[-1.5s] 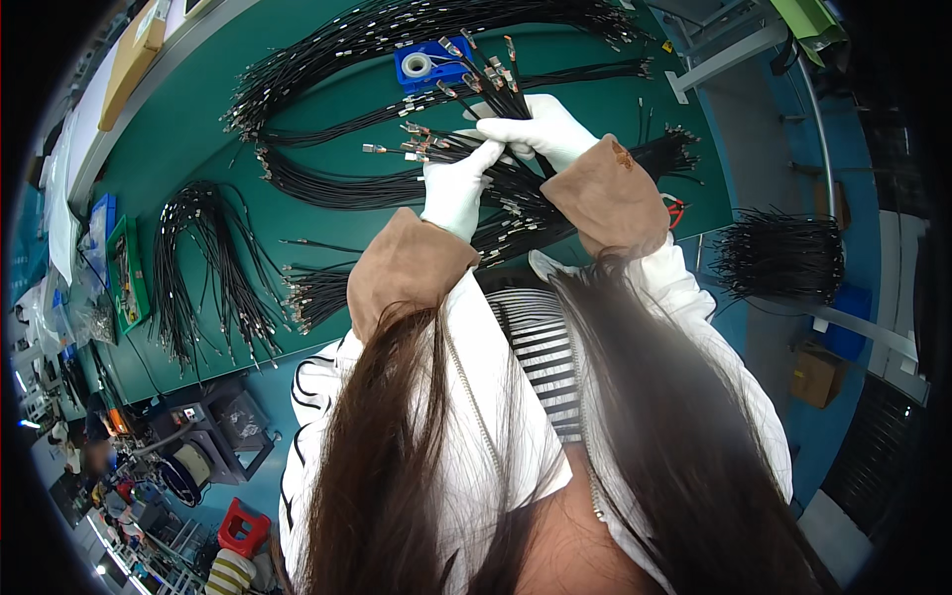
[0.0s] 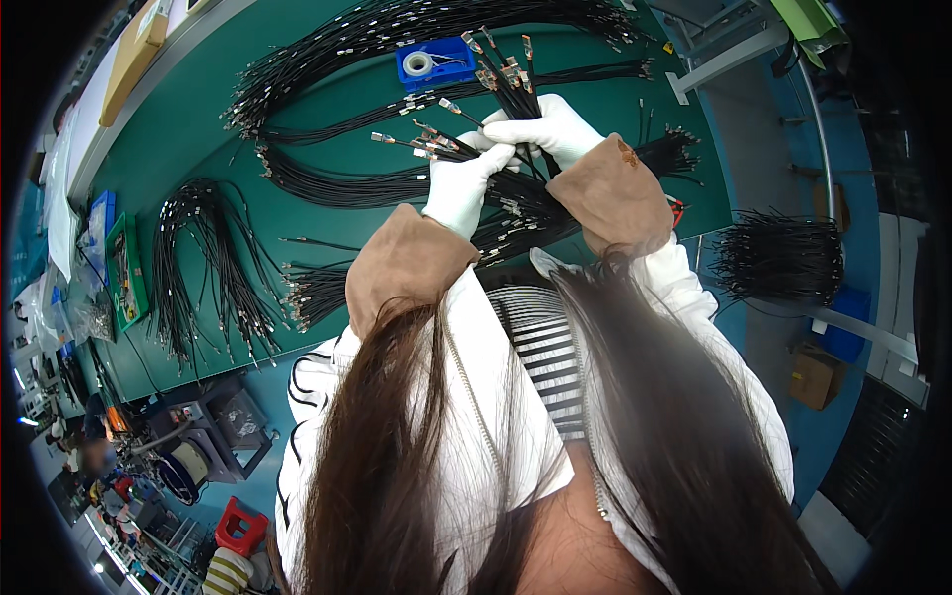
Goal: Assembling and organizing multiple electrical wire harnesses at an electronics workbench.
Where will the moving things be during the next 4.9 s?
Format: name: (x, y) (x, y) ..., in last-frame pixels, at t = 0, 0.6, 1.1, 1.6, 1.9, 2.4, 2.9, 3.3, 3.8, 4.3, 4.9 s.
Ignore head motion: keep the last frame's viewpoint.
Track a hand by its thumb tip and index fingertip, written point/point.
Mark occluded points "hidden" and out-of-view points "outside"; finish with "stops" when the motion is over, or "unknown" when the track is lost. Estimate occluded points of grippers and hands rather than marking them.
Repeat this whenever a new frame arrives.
right hand: (492, 131)/(486, 128) (491, 129)/(495, 132) (500, 119)/(504, 122) (489, 138)/(487, 134) (492, 135)/(492, 135) (491, 129)/(499, 133) (498, 121)/(506, 130) (501, 110)/(493, 118) (494, 123)/(490, 127) (496, 132)/(501, 135) (494, 132)/(497, 135)

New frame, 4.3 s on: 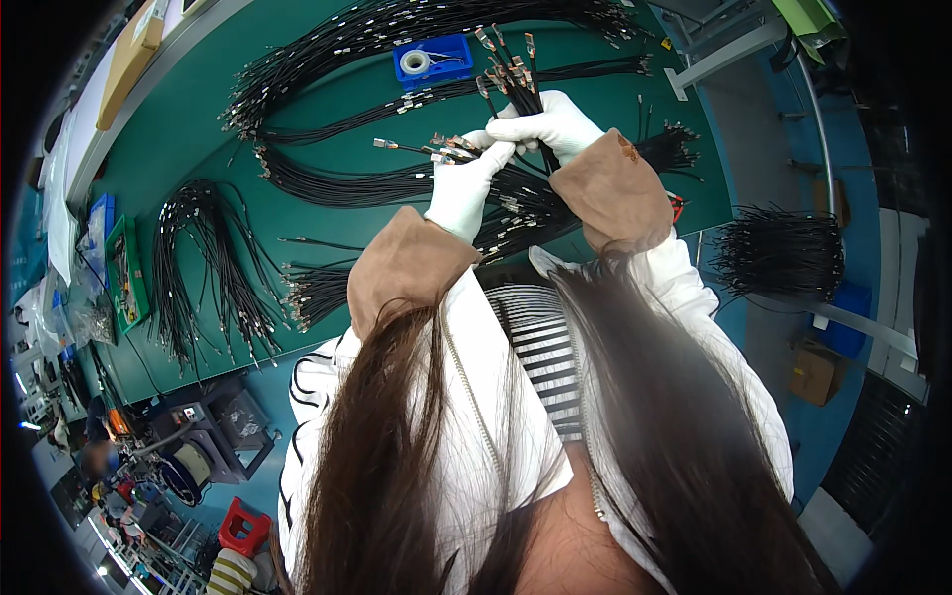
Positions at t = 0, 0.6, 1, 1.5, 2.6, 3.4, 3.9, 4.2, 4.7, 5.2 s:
left hand: (509, 146)/(510, 142) (506, 146)/(512, 140) (508, 144)/(495, 140) (501, 143)/(494, 143) (500, 143)/(497, 148) (497, 141)/(495, 150) (496, 144)/(490, 147) (493, 138)/(484, 137) (487, 138)/(482, 142) (491, 137)/(484, 130)
right hand: (495, 130)/(500, 133) (492, 130)/(495, 133) (499, 108)/(509, 117) (491, 131)/(487, 127) (499, 114)/(500, 118) (501, 114)/(497, 119) (499, 118)/(493, 123) (499, 161)/(495, 142) stops

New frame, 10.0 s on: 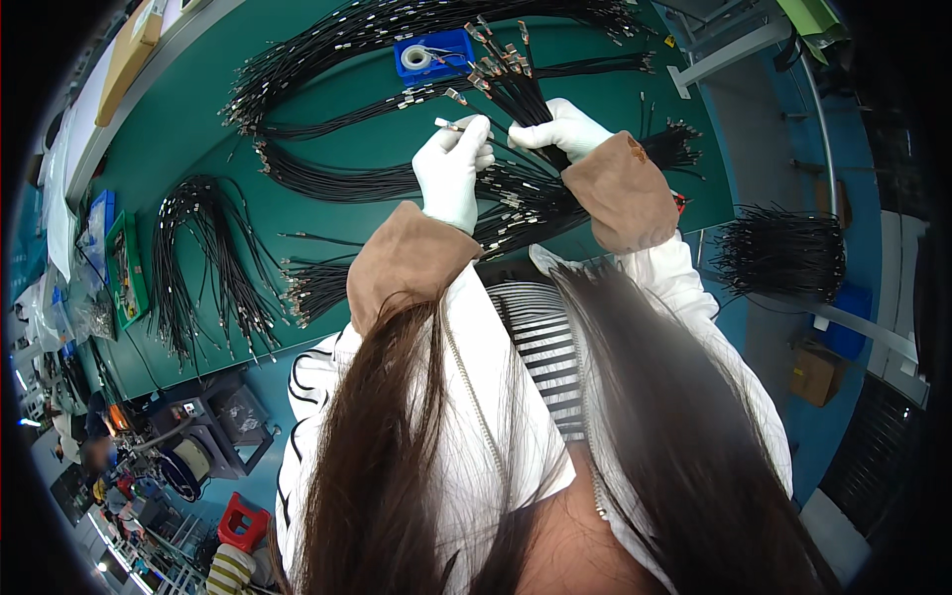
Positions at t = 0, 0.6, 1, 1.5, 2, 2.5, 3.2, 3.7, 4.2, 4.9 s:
bundle of long black wires with metal terminals: (513, 181) (513, 183) (516, 183) (514, 183) (513, 181) (495, 171) (512, 90) (475, 93) (461, 92) (461, 92)
bundle of long black wires with metal terminals: (507, 229) (507, 229) (507, 229) (507, 229) (507, 229) (507, 229) (507, 229) (507, 229) (507, 229) (471, 242)
left hand: (482, 122)/(482, 121) (480, 128)/(477, 127) (482, 128)/(479, 126) (482, 128)/(479, 128) (484, 123)/(476, 130) (459, 108)/(447, 96) (383, 170)/(373, 156) (353, 150)/(329, 143) (380, 216)/(369, 189) (399, 283)/(406, 287)
right hand: (511, 136)/(514, 140) (507, 155)/(510, 144) (507, 152)/(506, 141) (511, 138)/(518, 139) (509, 138)/(514, 140) (562, 88)/(563, 83) (706, 51)/(713, 49) (609, 74)/(611, 79) (588, 162)/(594, 138) (489, 235)/(466, 215)

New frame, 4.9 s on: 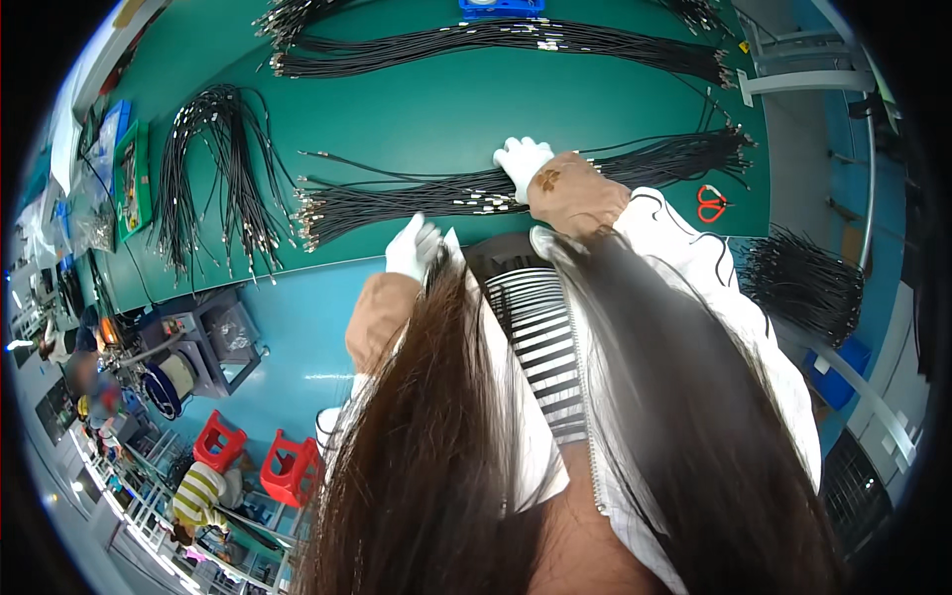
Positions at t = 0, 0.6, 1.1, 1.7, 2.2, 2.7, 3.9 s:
bundle of long black wires with metal terminals: (498, 190) (492, 181) (486, 177) (470, 188) (506, 101) (519, 117) (409, 129)
left hand: (417, 221)/(423, 227) (436, 189)/(439, 187) (472, 187)/(467, 185) (433, 191)/(437, 193) (421, 202)/(423, 208) (405, 114)/(449, 102) (357, 117)/(362, 116)
right hand: (521, 187)/(500, 161) (512, 175)/(503, 159) (491, 197)/(487, 174) (478, 187)/(481, 171) (479, 119)/(493, 112) (519, 148)/(540, 150) (409, 179)/(416, 178)

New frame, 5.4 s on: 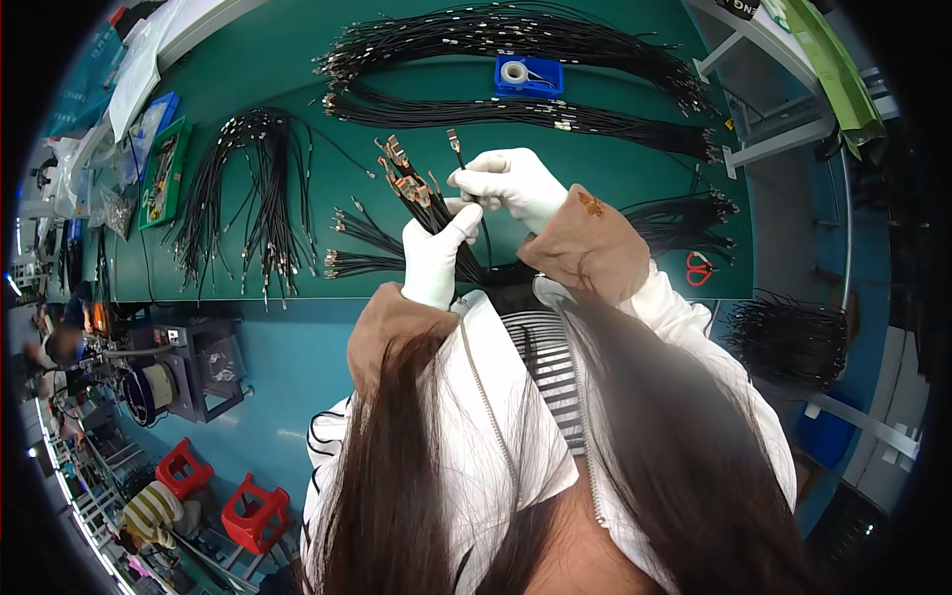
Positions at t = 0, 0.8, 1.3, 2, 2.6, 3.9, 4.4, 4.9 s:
single black wire with metal terminal: (482, 223) (489, 225) (488, 230) (483, 228) (518, 202) (489, 230) stops
single black wire with metal terminal: hidden hidden (453, 186) (451, 185) (407, 186) (454, 190) stops
left hand: (472, 210)/(471, 209) (462, 204)/(460, 188) (462, 202)/(459, 195) (460, 200)/(457, 193) (431, 199)/(430, 189) (453, 201)/(455, 200) (446, 206)/(451, 208) (438, 200)/(449, 206)
right hand: (462, 178)/(459, 183) (457, 188)/(455, 183) (469, 178)/(461, 183) (463, 173)/(455, 175) (539, 82)/(527, 89) (440, 158)/(433, 150) (434, 158)/(432, 152) (442, 152)/(444, 151)

